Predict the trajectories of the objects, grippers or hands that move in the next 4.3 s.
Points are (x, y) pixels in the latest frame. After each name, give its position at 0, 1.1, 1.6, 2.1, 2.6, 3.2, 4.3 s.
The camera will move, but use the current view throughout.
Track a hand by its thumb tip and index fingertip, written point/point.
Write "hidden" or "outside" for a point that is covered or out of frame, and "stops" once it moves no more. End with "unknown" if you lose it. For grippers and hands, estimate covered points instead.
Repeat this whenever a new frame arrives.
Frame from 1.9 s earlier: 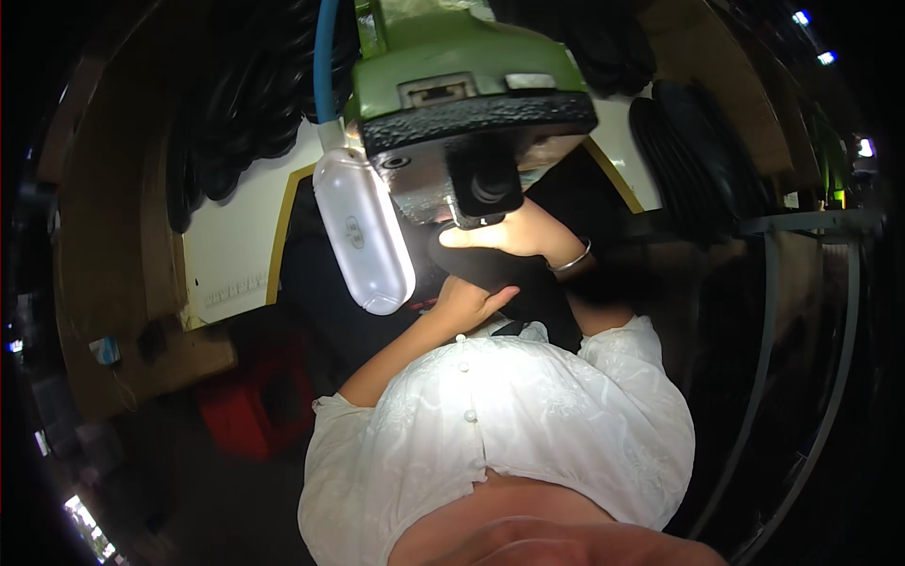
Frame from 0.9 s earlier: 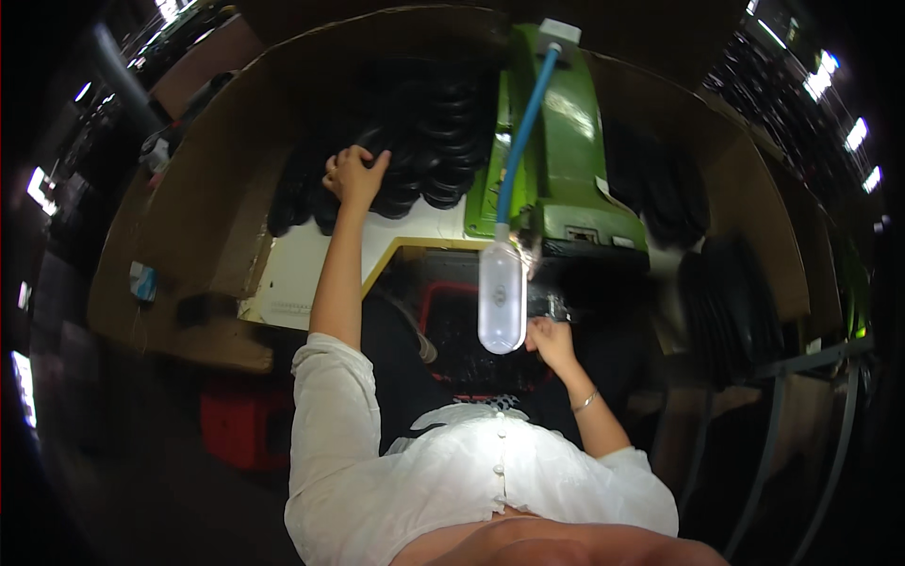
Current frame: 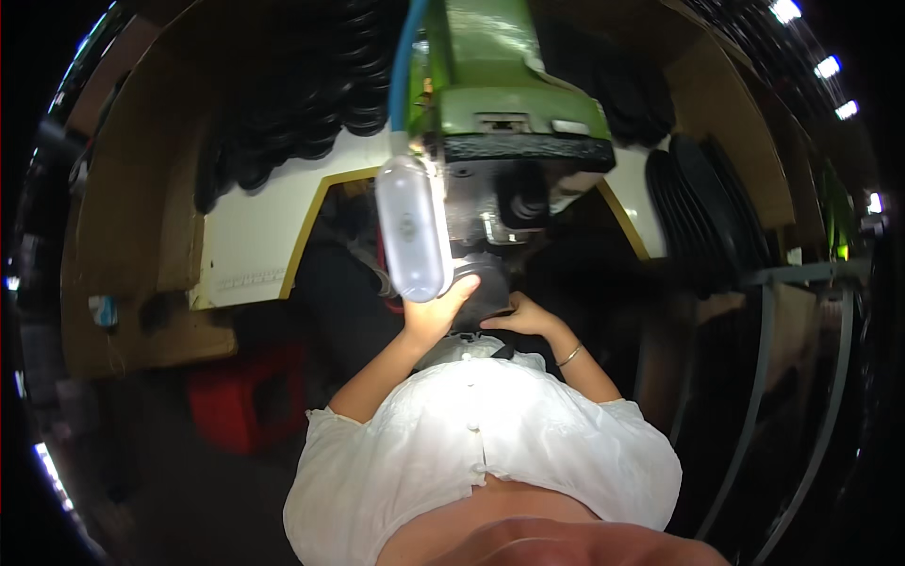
black shoe sole: (481, 293) (462, 282) (494, 288) (523, 281) (461, 283) (456, 295) (363, 269)
left hand: (470, 277)/(465, 262) (360, 282)/(368, 274) (492, 287)/(487, 279) (445, 280)/(450, 270) (364, 301)/(375, 287) (444, 303)/(438, 287) (327, 255)/(334, 241)
right hand: (486, 326)/(485, 307) (551, 247)/(524, 225) (486, 253)/(484, 240) (601, 281)/(589, 262) (544, 237)/(523, 228) (434, 271)/(433, 259) (416, 312)/(408, 287)

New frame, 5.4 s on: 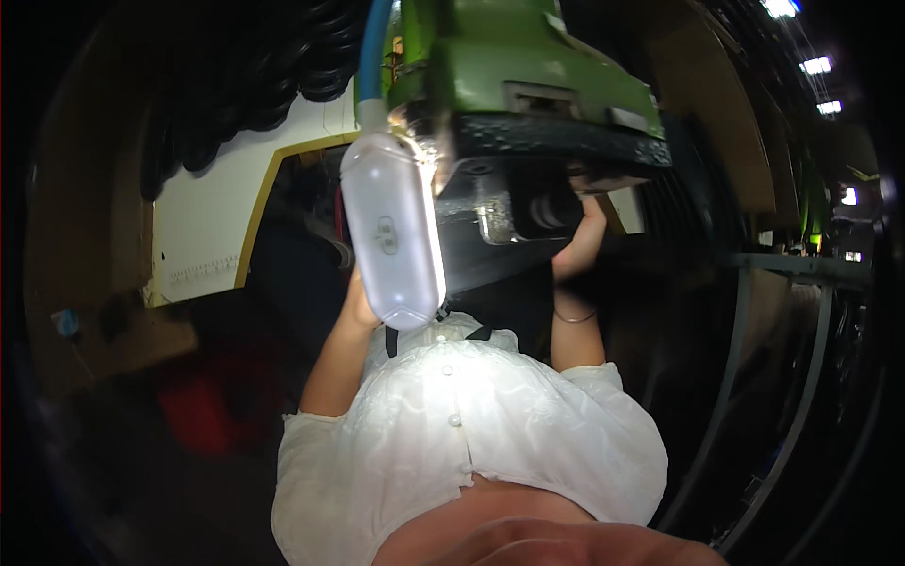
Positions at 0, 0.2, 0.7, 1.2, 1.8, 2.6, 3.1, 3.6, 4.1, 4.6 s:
black shoe sole: (474, 258) (426, 265) (437, 267) (560, 60) hidden hidden hidden hidden hidden hidden
black shoe sole: hidden hidden hidden hidden hidden (313, 280) (475, 272) (473, 253) (424, 271) (473, 280)
left hand: (404, 250)/(416, 244) (346, 255)/(366, 256) (367, 293)/(368, 277) (438, 265)/(435, 234) (240, 98)/(211, 84) (284, 245)/(269, 234) (458, 239)/(461, 241) (365, 261)/(366, 241) (387, 305)/(390, 288) (447, 241)/(448, 242)
right hand: (589, 180)/(569, 167) (546, 200)/(523, 185) (497, 216)/(489, 199) (525, 107)/(580, 83) (452, 242)/(456, 240) (453, 251)/(452, 226) (493, 315)/(485, 295) (593, 222)/(569, 197) (475, 237)/(451, 231) (503, 306)/(492, 281)

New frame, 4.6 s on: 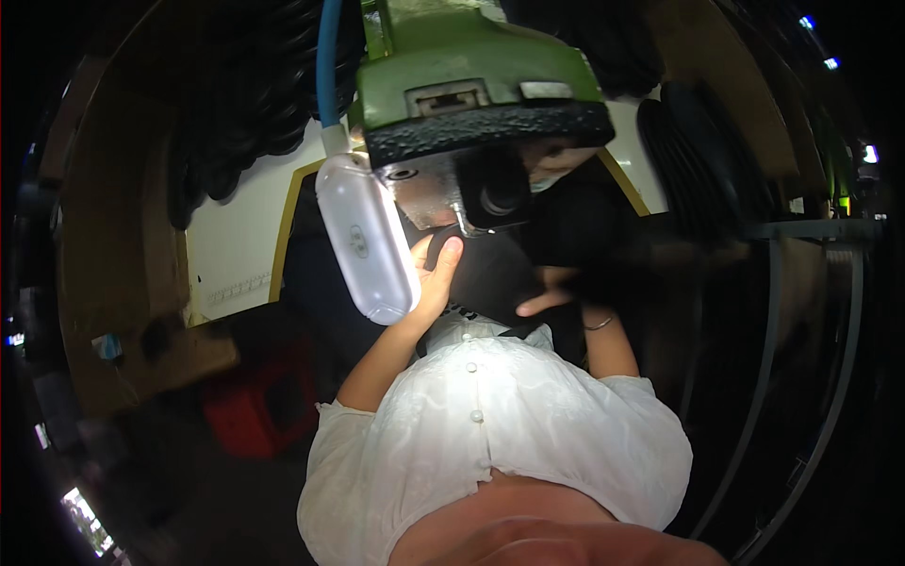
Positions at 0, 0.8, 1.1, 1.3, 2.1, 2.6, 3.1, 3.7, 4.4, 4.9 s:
black shoe sole: (493, 276) (442, 265) (446, 264) (466, 277) (452, 261) (474, 275) (680, 104) hidden hidden hidden
black shoe sole: hidden hidden hidden hidden hidden hidden hidden (256, 101) (317, 286) (487, 270)
left hand: (459, 240)/(463, 240) (327, 284)/(327, 270) (368, 282)/(367, 269) (450, 297)/(448, 280) (389, 260)/(372, 252) (479, 298)/(467, 279) (439, 260)/(436, 255) (276, 110)/(254, 98) (251, 275)/(251, 255) (474, 251)/(471, 245)
right hand: (527, 299)/(516, 276) (532, 211)/(503, 191) (483, 237)/(468, 200) (459, 240)/(452, 201) (503, 228)/(481, 210) (450, 241)/(434, 218) (702, 113)/(714, 86) (474, 188)/(470, 171) (466, 259)/(476, 209) (494, 305)/(488, 292)

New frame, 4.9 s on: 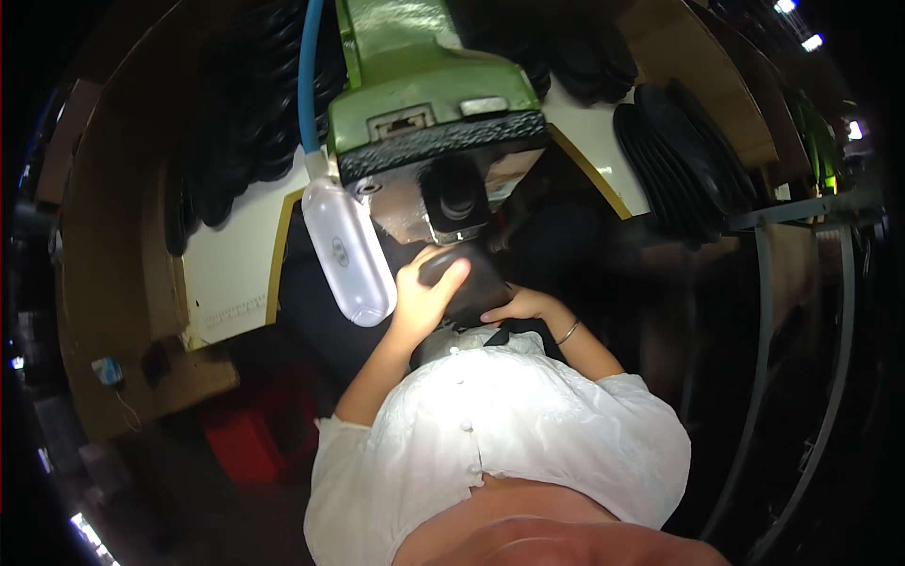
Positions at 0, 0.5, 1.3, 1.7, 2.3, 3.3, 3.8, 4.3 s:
black shoe sole: (474, 283) (501, 254) (444, 282) (481, 286) (458, 265) (496, 245) (431, 279) (445, 288)
left hand: (457, 264)/(455, 258) (417, 267)/(421, 255) (445, 317)/(445, 297) (445, 253)/(447, 256) (375, 296)/(375, 277) (457, 273)/(437, 261) (388, 274)/(369, 269) (448, 312)/(442, 295)
right hand: (484, 317)/(477, 305) (592, 219)/(581, 207) (456, 252)/(445, 240) (502, 306)/(484, 288) (561, 162)/(536, 152) (554, 180)/(532, 170) (507, 233)/(475, 227) (439, 249)/(432, 258)

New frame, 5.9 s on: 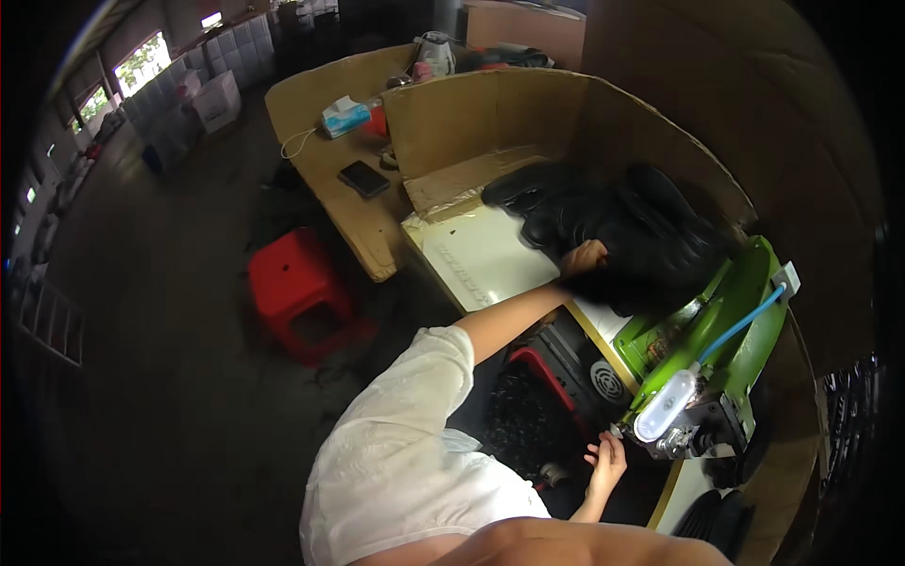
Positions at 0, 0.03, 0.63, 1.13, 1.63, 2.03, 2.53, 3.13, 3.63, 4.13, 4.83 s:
black shoe sole: (601, 235) (601, 238) (610, 220) (563, 354) (563, 464) (576, 478) (579, 474) (595, 459) (580, 444) (596, 473) (581, 444)
left hand: (609, 262)/(605, 246) (607, 264)/(604, 248) (622, 261)/(612, 240) (556, 320)/(568, 311) (599, 445)/(603, 442) (599, 455)/(599, 467) (597, 448)/(588, 455) (562, 420)/(570, 415) (513, 400)/(522, 398) (601, 446)/(593, 451) (512, 384)/(526, 381)
right hand: (606, 439)/(607, 430) (608, 443)/(609, 434) (595, 449)/(594, 442) (579, 452)/(608, 439) (535, 482)/(539, 478) (533, 486)/(539, 478) (528, 504)/(533, 495) (674, 487)/(672, 470) (615, 457)/(607, 448) (573, 492)/(585, 467) (639, 469)/(638, 454)

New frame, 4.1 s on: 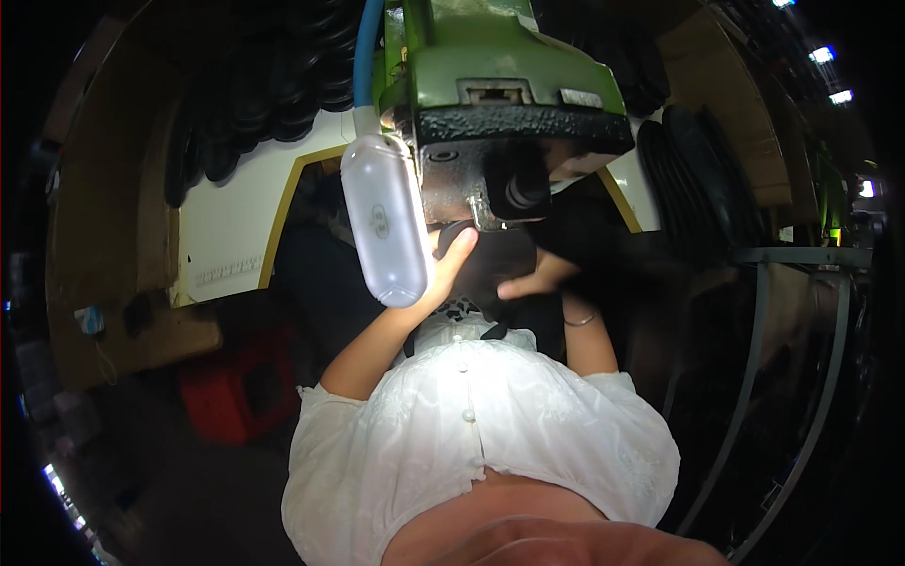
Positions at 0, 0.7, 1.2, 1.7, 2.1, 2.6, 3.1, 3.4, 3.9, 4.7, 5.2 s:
black shoe sole: (495, 265) (446, 262) (439, 272) (448, 273) (530, 233) (586, 48) hidden hidden hidden hidden hidden
black shoe sole: hidden hidden hidden hidden hidden hidden hidden (256, 90) (330, 267) (477, 285) (501, 252)
left hand: (469, 234)/(472, 241) (349, 280)/(357, 258) (405, 297)/(403, 283) (397, 256)/(396, 236) (444, 269)/(439, 243) (453, 265)/(452, 246) (279, 124)/(249, 113) (284, 111)/(261, 95) (294, 248)/(286, 227) (482, 281)/(472, 261) (507, 227)/(489, 215)
right hand: (505, 289)/(490, 253) (537, 203)/(518, 190) (448, 241)/(439, 202) (481, 287)/(473, 263) (585, 203)/(601, 180) (541, 105)/(588, 77) (478, 215)/(486, 192) (492, 212)/(495, 197) (458, 243)/(462, 201) (483, 231)/(490, 242) (473, 314)/(467, 285)

